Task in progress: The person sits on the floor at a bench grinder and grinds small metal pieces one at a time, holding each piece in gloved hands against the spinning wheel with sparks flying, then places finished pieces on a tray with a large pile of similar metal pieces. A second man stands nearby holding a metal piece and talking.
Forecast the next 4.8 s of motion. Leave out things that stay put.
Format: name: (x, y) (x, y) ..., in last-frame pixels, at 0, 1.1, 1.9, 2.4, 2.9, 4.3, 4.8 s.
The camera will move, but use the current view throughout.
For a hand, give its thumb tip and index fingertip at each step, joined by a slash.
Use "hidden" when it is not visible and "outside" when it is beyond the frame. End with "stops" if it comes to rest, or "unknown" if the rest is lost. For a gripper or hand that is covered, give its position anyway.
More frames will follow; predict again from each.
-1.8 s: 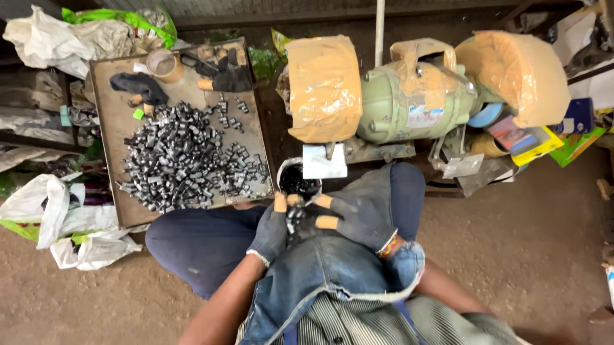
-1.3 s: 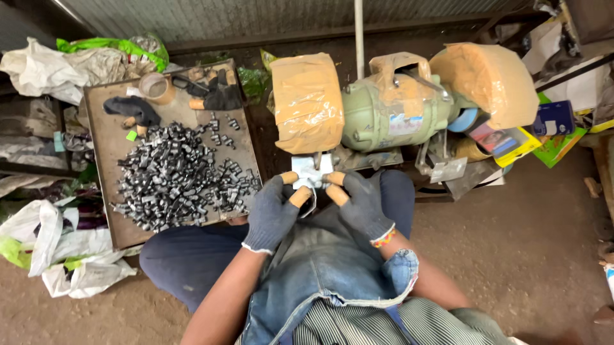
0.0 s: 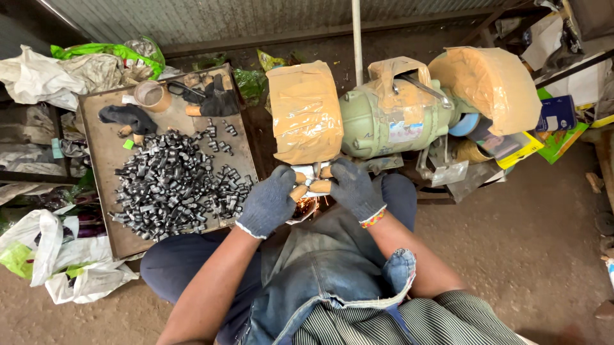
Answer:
small metal piece: hidden (304, 219) (317, 184) (315, 181) (312, 181) hidden hidden
left hand: (301, 191)/(299, 181) (299, 220)/(302, 204) (311, 190)/(299, 170) (306, 187)/(303, 178) (299, 192)/(298, 181) (308, 193)/(298, 173) (316, 192)/(312, 178)
right hand: (324, 187)/(317, 183) (309, 235)/(308, 218) (326, 193)/(330, 180) (325, 191)/(321, 182) (318, 188)/(318, 181) (325, 194)/(328, 181) (324, 191)/(330, 179)

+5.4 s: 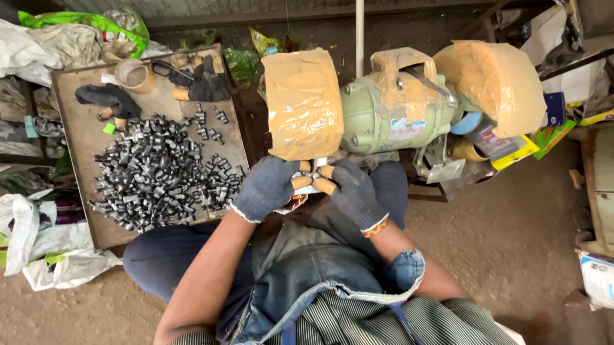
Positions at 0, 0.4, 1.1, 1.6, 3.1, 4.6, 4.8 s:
small metal piece: (314, 174) (313, 175) (311, 210) hidden hidden hidden hidden
left hand: (305, 181)/(301, 170) (303, 187)/(300, 175) (302, 218)/(295, 206) (264, 206)/(260, 190) (297, 191)/(293, 179) (306, 182)/(301, 172) (302, 182)/(299, 172)
right hand: (317, 184)/(322, 174) (315, 183)/(317, 167) (320, 216)/(315, 211) (309, 223)/(313, 200) (311, 183)/(324, 173) (316, 184)/(320, 170) (316, 181)/(322, 165)

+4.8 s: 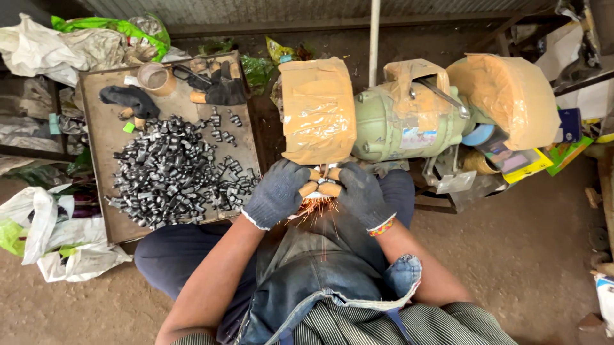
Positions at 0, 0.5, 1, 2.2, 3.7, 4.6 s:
left hand: (311, 187)/(309, 177) (306, 193)/(300, 180) (222, 182)/(223, 170) (308, 187)/(305, 180) (236, 197)/(241, 184) (239, 195)/(239, 179)
right hand: (325, 187)/(331, 172) (323, 187)/(319, 185) (327, 225)/(333, 217) (323, 188)/(329, 174) (313, 232)/(316, 223) (311, 234)/(317, 217)

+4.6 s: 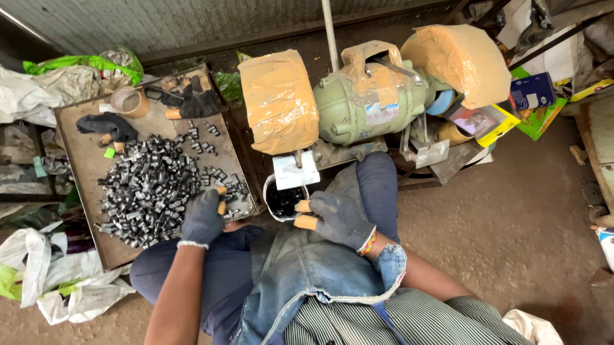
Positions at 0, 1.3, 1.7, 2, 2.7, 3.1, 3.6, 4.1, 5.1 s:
small metal piece: hidden (301, 170) (298, 169) (303, 194) hidden hidden hidden hidden hidden
left hand: (225, 201)/(223, 186) (287, 181)/(288, 169) (286, 182)/(283, 172) (296, 205)/(288, 195) (260, 190)/(247, 175) (295, 185)/(283, 168) (295, 179)/(290, 169) (286, 180)/(282, 170) (278, 205)/(272, 189)
right hand: (297, 225)/(301, 207) (304, 178)/(309, 165) (299, 178)/(309, 166) (308, 199)/(314, 188) (297, 219)/(294, 193) (313, 184)/(314, 171) (306, 181)/(308, 171) (297, 175)/(311, 162) (299, 220)/(295, 196)

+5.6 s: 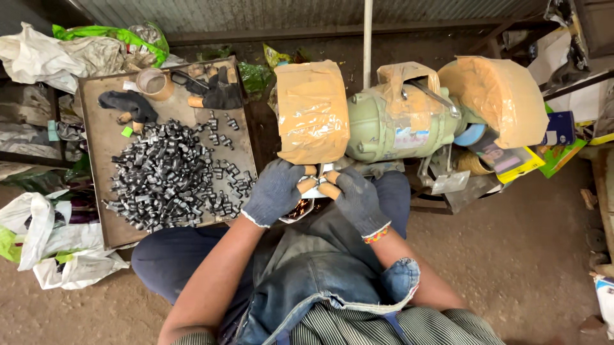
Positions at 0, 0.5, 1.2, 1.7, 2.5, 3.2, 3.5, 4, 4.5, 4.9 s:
small metal piece: hidden hidden hidden hidden hidden hidden hidden hidden (317, 206) (321, 177)
left hand: (311, 184)/(306, 174) (304, 186)/(301, 178) (268, 205)/(270, 191) (246, 194)/(238, 180) (311, 186)/(309, 174) (303, 190)/(303, 179) (303, 198)/(297, 189) (236, 193)/(228, 180) (309, 207)/(310, 192) (314, 184)/(311, 170)
right hand: (325, 190)/(324, 183) (317, 189)/(328, 177) (327, 225)/(325, 219) (309, 227)/(314, 210) (321, 189)/(325, 179) (320, 183)/(332, 175) (318, 192)/(330, 181) (327, 225)/(325, 220) (322, 210)/(324, 200) (322, 187)/(329, 177)

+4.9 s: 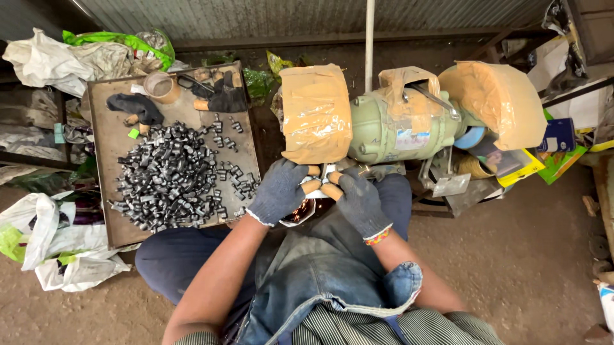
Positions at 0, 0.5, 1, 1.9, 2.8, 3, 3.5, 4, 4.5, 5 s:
small metal piece: hidden hidden hidden (313, 216) (322, 181) (320, 180) (321, 201) hidden hidden hidden
left hand: (317, 185)/(313, 172) (308, 190)/(309, 178) (309, 195)/(299, 183) (310, 226)/(309, 203) (310, 189)/(309, 178) (308, 190)/(309, 179) (312, 215)/(307, 201) (258, 195)/(254, 186) (309, 194)/(305, 179) (314, 189)/(310, 180)
right hand: (324, 189)/(331, 179) (325, 191)/(325, 180) (317, 187)/(331, 177) (316, 225)/(311, 217) (323, 189)/(326, 176) (321, 189)/(334, 178) (323, 208)/(334, 196) (319, 223)/(327, 214) (326, 195)/(333, 187) (322, 191)/(329, 179)

